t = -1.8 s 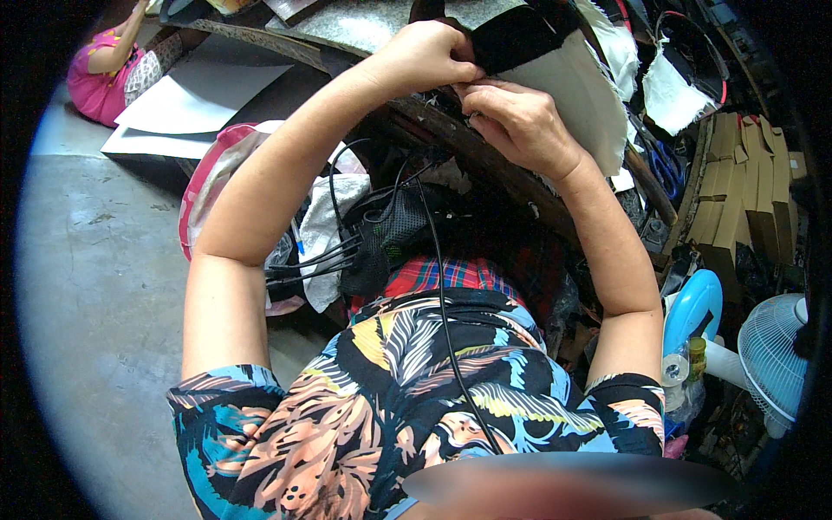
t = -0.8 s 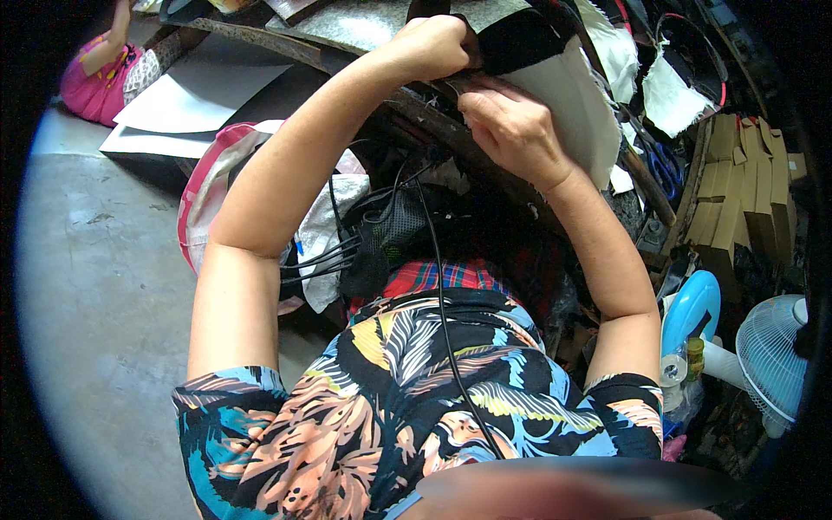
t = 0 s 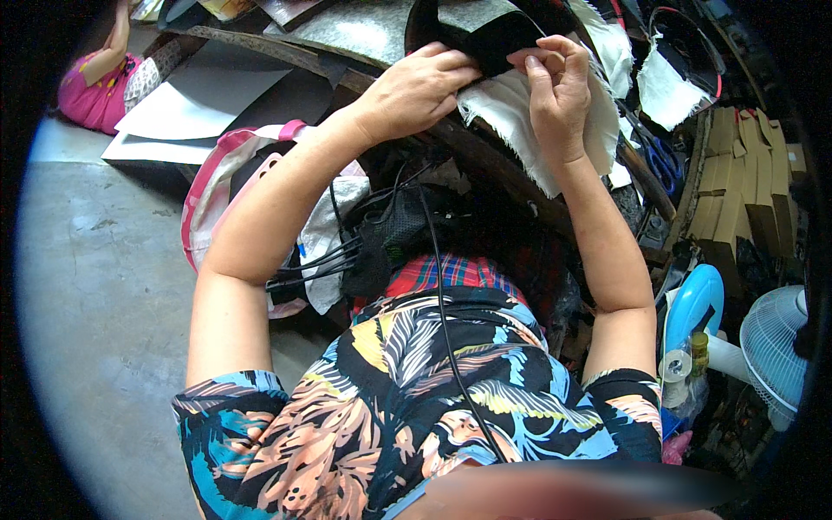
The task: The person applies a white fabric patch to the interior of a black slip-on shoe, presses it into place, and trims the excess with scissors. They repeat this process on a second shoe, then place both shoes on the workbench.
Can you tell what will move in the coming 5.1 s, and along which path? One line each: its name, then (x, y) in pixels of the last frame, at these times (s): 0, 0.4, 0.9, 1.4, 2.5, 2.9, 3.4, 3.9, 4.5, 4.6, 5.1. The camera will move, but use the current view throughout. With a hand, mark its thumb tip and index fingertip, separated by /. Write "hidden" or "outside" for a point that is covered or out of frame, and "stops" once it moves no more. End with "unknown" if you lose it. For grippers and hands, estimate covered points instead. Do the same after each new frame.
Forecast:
black slip-on shoe upper with white fabric patch: (514, 71) (515, 69) (514, 69) (522, 67) (521, 44) (514, 49) (524, 44) (535, 49) (515, 73) (508, 75) (515, 73)
wooden-handled hammer: (645, 174) (645, 174) (645, 174) (637, 152) (555, 100) (615, 65) (546, 116) (651, 189) hidden hidden hidden
left hand: (454, 97)/(477, 74) (484, 119)/(489, 76) (440, 107)/(465, 82) (442, 72)/(469, 66) (456, 117)/(465, 108) (454, 116)/(471, 104) (452, 112)/(466, 101) (481, 107)/(509, 81) (446, 101)/(483, 92) (438, 112)/(476, 102) (458, 78)/(494, 65)
right hand: (532, 59)/(537, 41) (534, 55)/(539, 36) (524, 57)/(527, 36) (633, 158)/(644, 142) (569, 97)/(571, 62) (609, 89)/(619, 48) (549, 120)/(556, 80) (649, 203)/(662, 182) (528, 83)/(519, 48) (524, 96)/(517, 57) (556, 107)/(541, 66)

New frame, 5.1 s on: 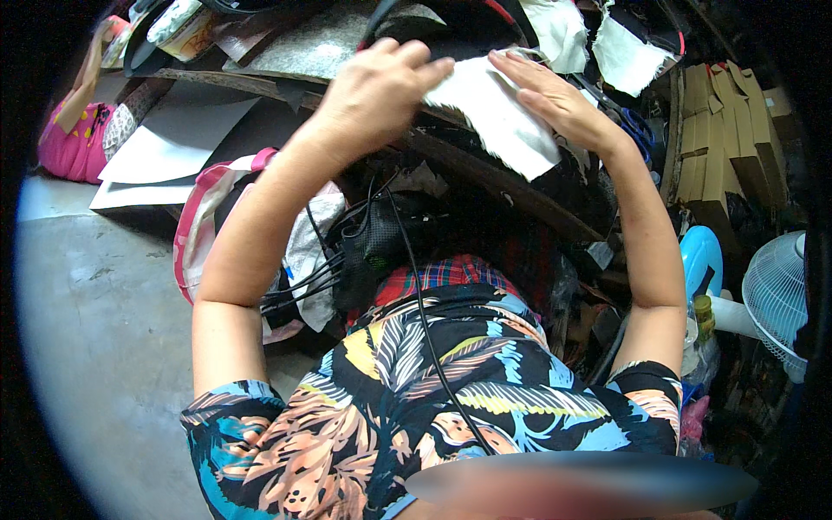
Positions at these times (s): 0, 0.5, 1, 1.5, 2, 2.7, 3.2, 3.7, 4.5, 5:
black slip-on shoe upper with white fabric patch: (468, 68) (529, 101) (452, 126) (408, 108) (391, 101) (383, 114) (396, 133) (400, 142) (404, 163) (401, 162)
blue-handled scissors: (627, 123) (621, 120) (618, 117) (645, 148) (522, 207) (521, 209) (525, 201) (534, 201) (544, 202) (541, 205)
left hand: (412, 83)/(445, 63) (393, 72)/(415, 23) (413, 91)/(431, 43) (354, 64)/(365, 17) (293, 76)/(285, 19) (293, 98)/(289, 39) (314, 111)/(318, 50) (316, 119)/(329, 57) (323, 129)/(354, 73) (322, 128)/(351, 64)
right hand: (514, 94)/(495, 55) (613, 122)/(626, 83) (638, 113)/(638, 92) (647, 167)/(651, 142) (509, 238)/(514, 217) (508, 248)/(517, 237) (505, 232)/(518, 222) (511, 239)/(525, 219) (528, 242)/(537, 218) (523, 247)/(537, 224)

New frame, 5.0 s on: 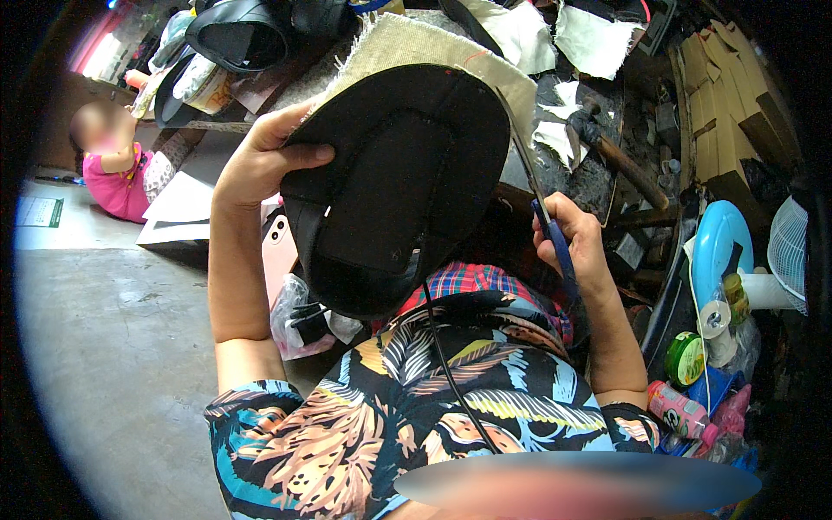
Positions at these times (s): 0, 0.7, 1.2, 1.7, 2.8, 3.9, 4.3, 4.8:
black slip-on shoe upper with white fabric patch: (394, 182) (387, 195) (382, 204) (376, 200) (374, 208) (379, 212) (382, 214) (456, 79)
blue-handled scissors: (541, 205) (548, 214) (559, 215) (569, 216) (563, 216) (553, 207) (543, 199) (597, 106)
left hand: (324, 163)/(337, 107) (325, 166)/(346, 120) (335, 176)/(375, 131) (315, 169)/(351, 122) (332, 182)/(390, 142) (373, 194)/(430, 174) (379, 190)/(434, 175) (405, 68)/(392, 43)
right hand: (522, 247)/(535, 224) (535, 262)/(545, 232) (552, 267)/(561, 230) (578, 264)/(580, 228) (563, 261)/(574, 229) (550, 245)/(575, 203) (544, 228)/(570, 192) (597, 140)/(589, 143)

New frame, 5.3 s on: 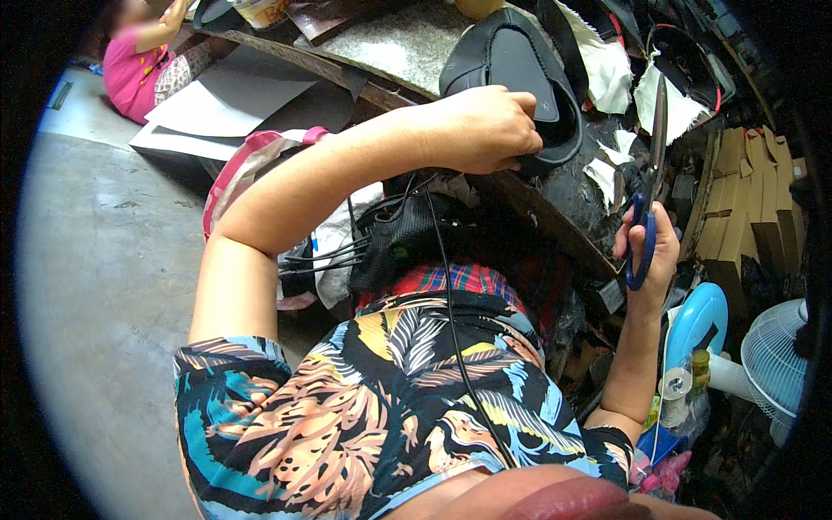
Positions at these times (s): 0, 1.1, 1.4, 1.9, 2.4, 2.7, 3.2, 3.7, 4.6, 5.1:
black slip-on shoe upper with white fabric patch: (510, 81) outside outside outside outside outside hidden hidden hidden hidden
black red-trimmed shoe upper with white fabric patch: (598, 55) (598, 55) (598, 55) (598, 55) (611, 61) (625, 88) (519, 82) (499, 98) (502, 99) (501, 104)
blue-handled scissors: (647, 195) (643, 142) (642, 143) (648, 146) (638, 140) stops
left hand: (503, 171)/(527, 146) outside outside unknown
right hand: (627, 221)/(626, 217) (652, 166)/(652, 148) (659, 157)/(660, 146) (649, 135)/(655, 118) (641, 152)/(641, 128) (656, 129)/(661, 109) (536, 93)/(523, 68) (526, 105)/(523, 95) (517, 192)/(511, 166) (533, 111)/(538, 99)

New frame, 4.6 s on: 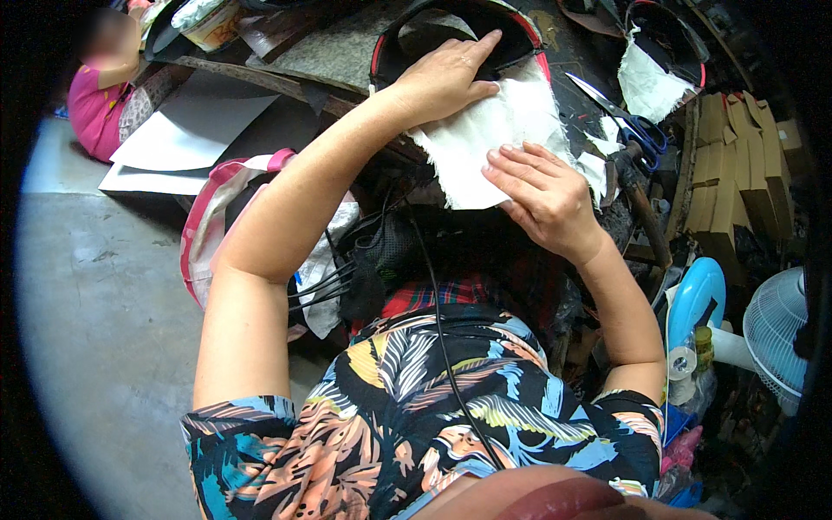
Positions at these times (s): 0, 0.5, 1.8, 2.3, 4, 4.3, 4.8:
black red-trimmed shoe upper with white fabric patch: (474, 101) (471, 108) (481, 93) (482, 98) (491, 107) stops
left hand: (498, 93)/(493, 29) (491, 87)/(482, 23) (491, 53)/(492, 48) (497, 64)/(494, 51) (503, 82)/(497, 54) (503, 85)/(500, 72) (496, 89)/(507, 73)
right hand: (499, 196)/(491, 170) (508, 106)/(511, 93) (501, 107)/(506, 96) (508, 98)/(507, 81) (534, 72)/(538, 40) (527, 72)/(532, 42) (536, 66)/(543, 39)

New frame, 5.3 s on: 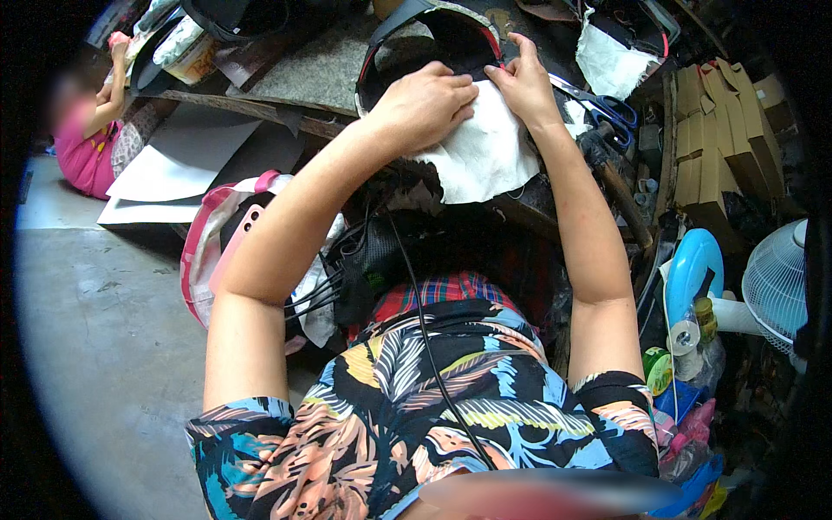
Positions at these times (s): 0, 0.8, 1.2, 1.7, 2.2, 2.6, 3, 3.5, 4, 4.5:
black red-trimmed shoe upper with white fabric patch: (462, 104) (444, 99) (438, 97) (423, 92) (421, 101) (454, 99) (471, 98) (466, 97) (468, 97) (454, 91)
wooden-handled hammer: (620, 188) (613, 166) (506, 97) (528, 89) (554, 108) (587, 146) stops
blue-handled scissors: (598, 109) (598, 109) (598, 109) (598, 109) (598, 109) (590, 104) (586, 102) (615, 101) (541, 90) (616, 93)
left hand: (466, 108)/(471, 88) (371, 70)/(354, 30) (360, 41)/(354, 12) (344, 33)/(340, 5) (350, 54)/(354, 45) (393, 52)/(371, 16) (454, 68)/(463, 68) (454, 60)/(448, 62) (457, 61)/(451, 63) (488, 186)/(476, 157)
right hand: (489, 66)/(512, 37) (613, 175)/(624, 160) (514, 98)/(513, 77) (536, 96)/(534, 72) (565, 127)/(564, 102) (555, 78)/(554, 54) (600, 99)/(606, 89) (629, 125)/(625, 104) (574, 107)/(582, 79) (622, 107)/(632, 100)

